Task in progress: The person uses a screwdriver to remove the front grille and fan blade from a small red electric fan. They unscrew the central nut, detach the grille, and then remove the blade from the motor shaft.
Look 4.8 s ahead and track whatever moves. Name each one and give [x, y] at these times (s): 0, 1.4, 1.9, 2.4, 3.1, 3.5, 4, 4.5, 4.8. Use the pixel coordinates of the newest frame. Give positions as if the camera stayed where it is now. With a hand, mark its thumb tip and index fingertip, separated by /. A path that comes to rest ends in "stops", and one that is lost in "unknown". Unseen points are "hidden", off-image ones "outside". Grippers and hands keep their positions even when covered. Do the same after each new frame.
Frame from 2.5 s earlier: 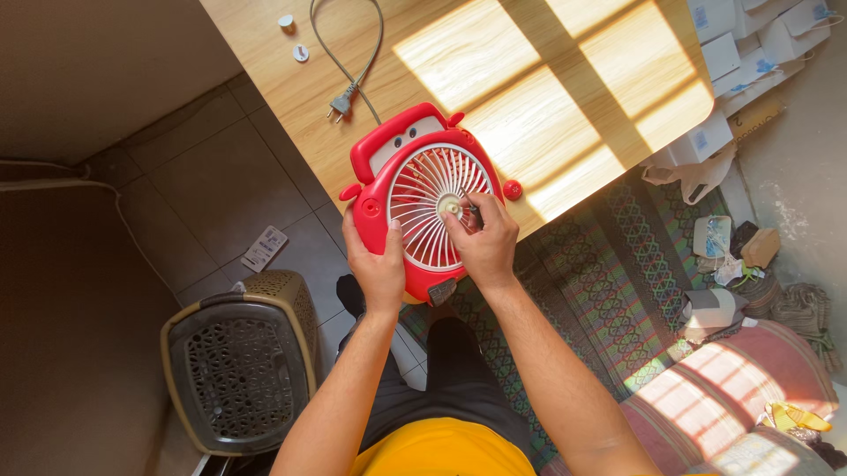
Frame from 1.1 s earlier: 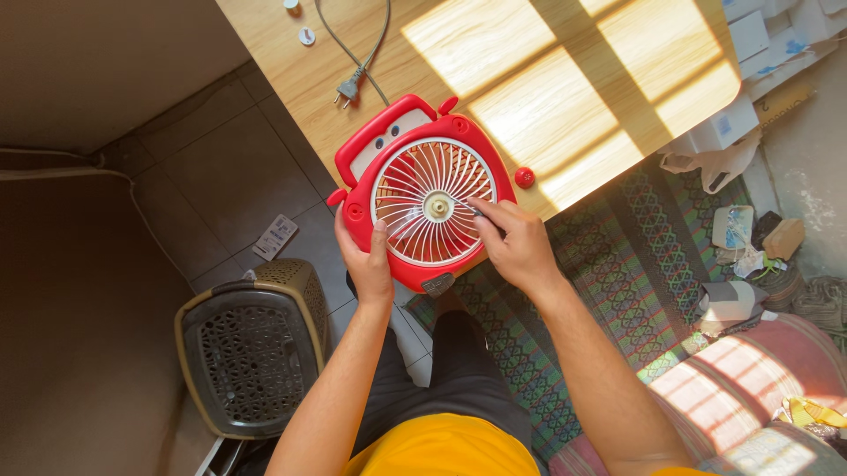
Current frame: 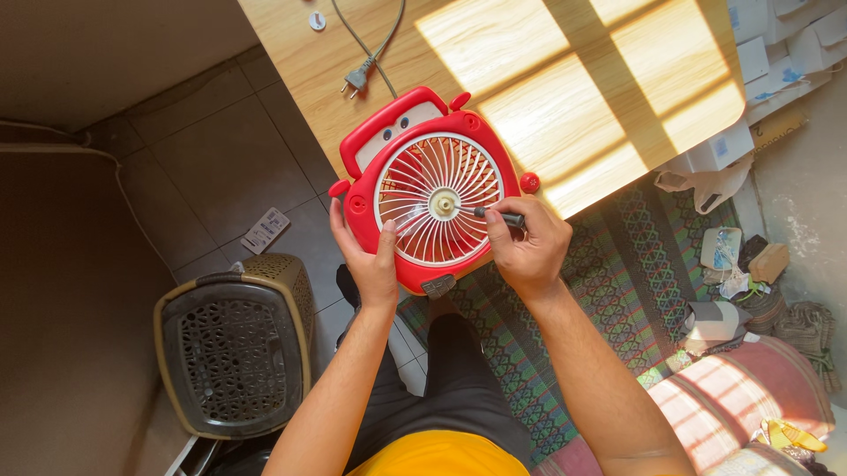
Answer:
small black-handled screwdriver: [495, 214] [472, 213] [462, 201] [465, 203] [475, 201] [498, 205] [493, 204] [490, 205] [478, 212]
left hand: [389, 221]/[337, 197] [388, 222]/[358, 201] [386, 221]/[356, 201] [385, 221]/[355, 201] [388, 219]/[357, 198] [411, 219]/[368, 194] stops
right hand: [490, 205]/[498, 205] [466, 213]/[456, 205] [463, 203]/[471, 185] [472, 208]/[473, 191] [485, 199]/[485, 188] [489, 203]/[499, 197] [491, 207]/[500, 201] [493, 205]/[484, 201] [488, 194]/[477, 196]

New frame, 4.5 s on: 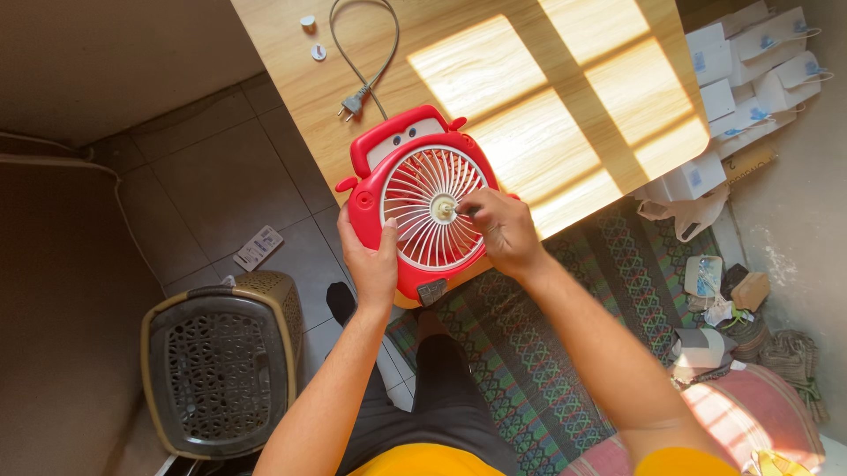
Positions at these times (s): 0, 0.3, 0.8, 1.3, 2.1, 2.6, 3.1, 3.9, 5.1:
small black-handled screwdriver: [466, 210] [457, 220] [478, 196] [472, 200] [457, 201] [459, 198] [453, 206] [457, 201] [452, 217]
left hand: [391, 220]/[356, 198] [393, 221]/[357, 200] [391, 219]/[356, 198] [389, 217]/[355, 197] [382, 220]/[352, 200] [379, 224]/[350, 203] [381, 224]/[352, 204] [381, 223]/[351, 203] [373, 228]/[342, 197]
right hand: [469, 209]/[461, 207] [466, 203]/[456, 204] [464, 197]/[488, 177] [455, 198]/[470, 185] [459, 202]/[459, 178] [454, 202]/[461, 188] [446, 211]/[449, 200] [460, 204]/[455, 193] [448, 227]/[454, 210]

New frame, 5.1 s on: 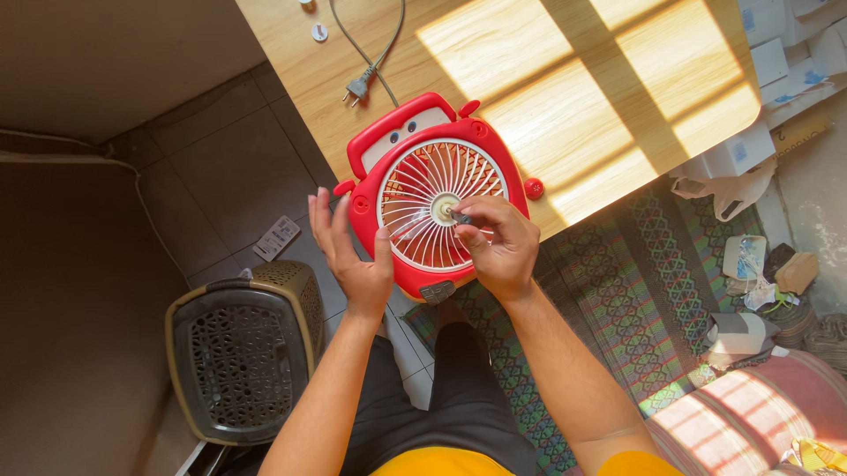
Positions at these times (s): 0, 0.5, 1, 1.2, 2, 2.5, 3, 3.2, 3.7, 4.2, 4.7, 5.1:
small black-handled screwdriver: [463, 218] [466, 211] [461, 207] [459, 206] [460, 216] [463, 216] [461, 211] [468, 217] [448, 210] [455, 210] [463, 210] [469, 212]
left hand: [381, 228]/[347, 198] [436, 230]/[428, 189] [439, 229]/[424, 192] [438, 231]/[424, 192] [458, 224]/[469, 205] [463, 222]/[469, 206] [467, 214]/[467, 201] [472, 216]/[469, 204] [458, 216]/[461, 201] [463, 219]/[464, 205] [401, 225]/[354, 205] [398, 225]/[364, 207]
right hand: [459, 229]/[465, 210] [465, 221]/[471, 202] [463, 215]/[463, 196] [460, 212]/[461, 193] [459, 225]/[457, 202] [490, 222]/[535, 199] [490, 220]/[526, 194] [490, 219]/[527, 193] [499, 214]/[538, 189] [460, 215]/[470, 209] [474, 211]/[461, 200] [465, 217]/[477, 202]

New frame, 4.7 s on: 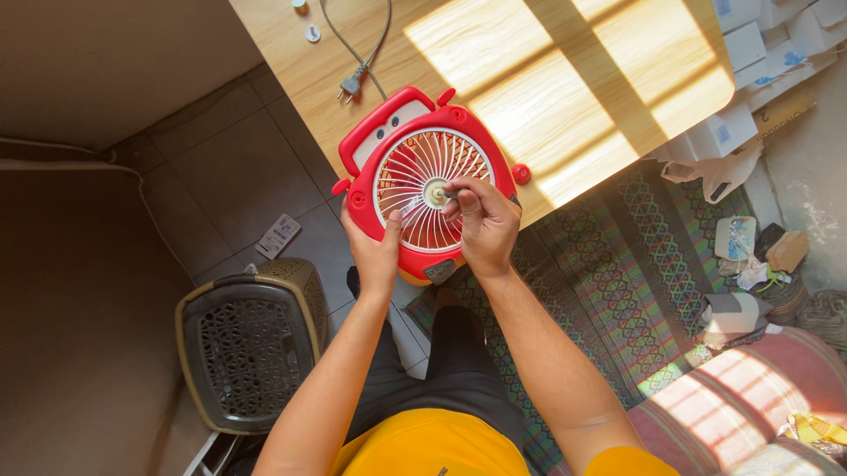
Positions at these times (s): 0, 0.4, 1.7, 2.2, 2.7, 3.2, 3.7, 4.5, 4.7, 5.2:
small red electric fan: [426, 185] [424, 184] [443, 176] [448, 165] [440, 162] [437, 164] [435, 162] [433, 163] [432, 164] [426, 169]
small black-handled screwdriver: [451, 193] [457, 194] [503, 224] [488, 220] [479, 210] [490, 235] [476, 205] [495, 225] [489, 223] [477, 205]
small cream plastic nut: [437, 193] [437, 193] [469, 202] [470, 201] [465, 197] [468, 197] [465, 194] [465, 194] [464, 197] [457, 198]
left hand: [394, 212]/[348, 195] [392, 212]/[358, 196] [421, 216]/[374, 186] [429, 218]/[404, 185] [424, 218]/[396, 184] [428, 219]/[395, 193] [425, 217]/[396, 187] [433, 219]/[392, 191] [431, 221]/[392, 192] [428, 221]/[386, 195]
right hand: [461, 193]/[450, 184] [453, 198]/[465, 184] [504, 229]/[499, 216] [493, 214]/[481, 228] [484, 219]/[485, 208] [486, 218]/[479, 229] [482, 214]/[479, 204] [498, 213]/[484, 212] [492, 211]/[477, 222] [483, 215]/[489, 211]

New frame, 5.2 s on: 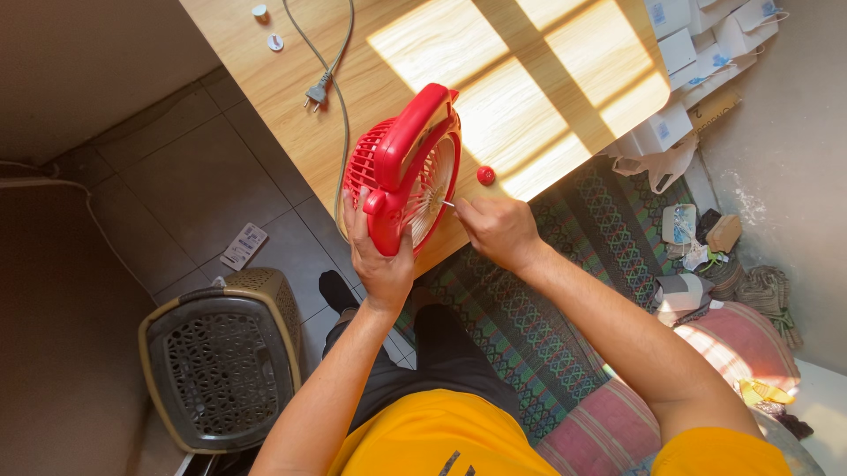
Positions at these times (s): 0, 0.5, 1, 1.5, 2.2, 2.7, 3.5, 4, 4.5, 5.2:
small black-handled screwdriver: [453, 205] [467, 217] [450, 204] [451, 197] [446, 198] [450, 198] [443, 192] [449, 193] [439, 191] [459, 188]
small cream plastic nut: [434, 200] [437, 198] [427, 194] [425, 189] [421, 188] [427, 190] [423, 189] [421, 184] [422, 189] [414, 185]
left hand: [408, 224]/[366, 201] [408, 224]/[367, 201] [398, 220]/[355, 196] [394, 212]/[341, 189] [391, 211]/[343, 187] [392, 211]/[344, 186] [387, 207]/[339, 182] [384, 204]/[334, 178] [387, 205]/[338, 178] [374, 201]/[323, 179]
right hand: [460, 214]/[464, 210] [472, 208]/[457, 210] [452, 209]/[454, 208] [461, 191]/[450, 189] [455, 198]/[452, 207] [463, 194]/[448, 198] [447, 194]/[444, 187] [464, 185]/[457, 208] [460, 199]/[446, 191] [452, 191]/[448, 175]

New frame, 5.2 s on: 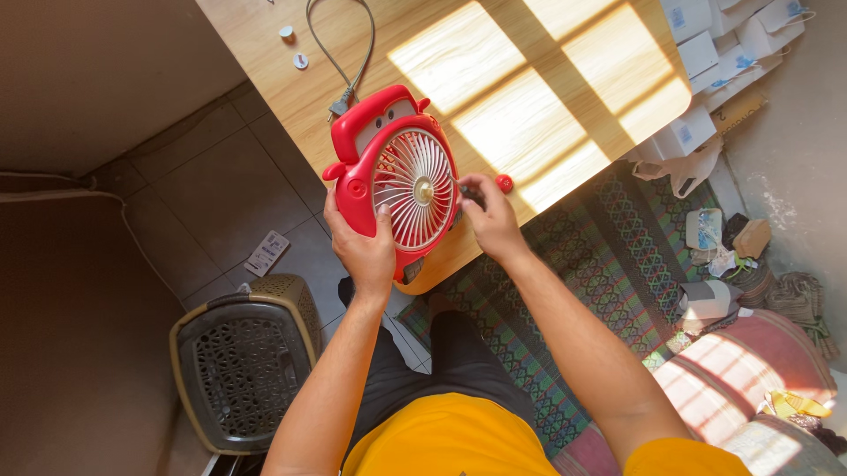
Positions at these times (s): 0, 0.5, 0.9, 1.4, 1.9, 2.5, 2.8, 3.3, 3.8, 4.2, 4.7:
small red electric fan: [400, 181] [398, 181] [397, 182] [398, 183] [395, 183] [396, 183] [391, 177] [388, 174] [387, 175] stops
small black-handled screwdriver: [468, 196] [436, 193] [443, 188] [431, 194] [439, 194] [501, 194] [504, 206] [517, 204] [490, 212] [479, 215] hidden
small cream plastic nut: [425, 192] [423, 191] [423, 190] [421, 193] [420, 191] [454, 189] [471, 188] [500, 187] [500, 187] hidden hidden
left hand: [384, 207]/[335, 186] [385, 207]/[335, 186] [384, 208]/[335, 187] [384, 209]/[335, 189] [381, 209]/[334, 190] [362, 211]/[326, 199] [349, 214]/[319, 202] [347, 211]/[318, 199] [345, 215]/[318, 200] [351, 218]/[318, 200] [346, 227]/[280, 207]
right hand: [461, 198]/[458, 182] [423, 196]/[423, 183] [423, 195]/[434, 181] [429, 200]/[423, 186] [419, 201]/[429, 186] [487, 191]/[493, 184] [495, 204]/[503, 199] [506, 197]/[511, 191] [481, 207]/[485, 200] [489, 202]/[497, 186] [430, 196]/[420, 173]

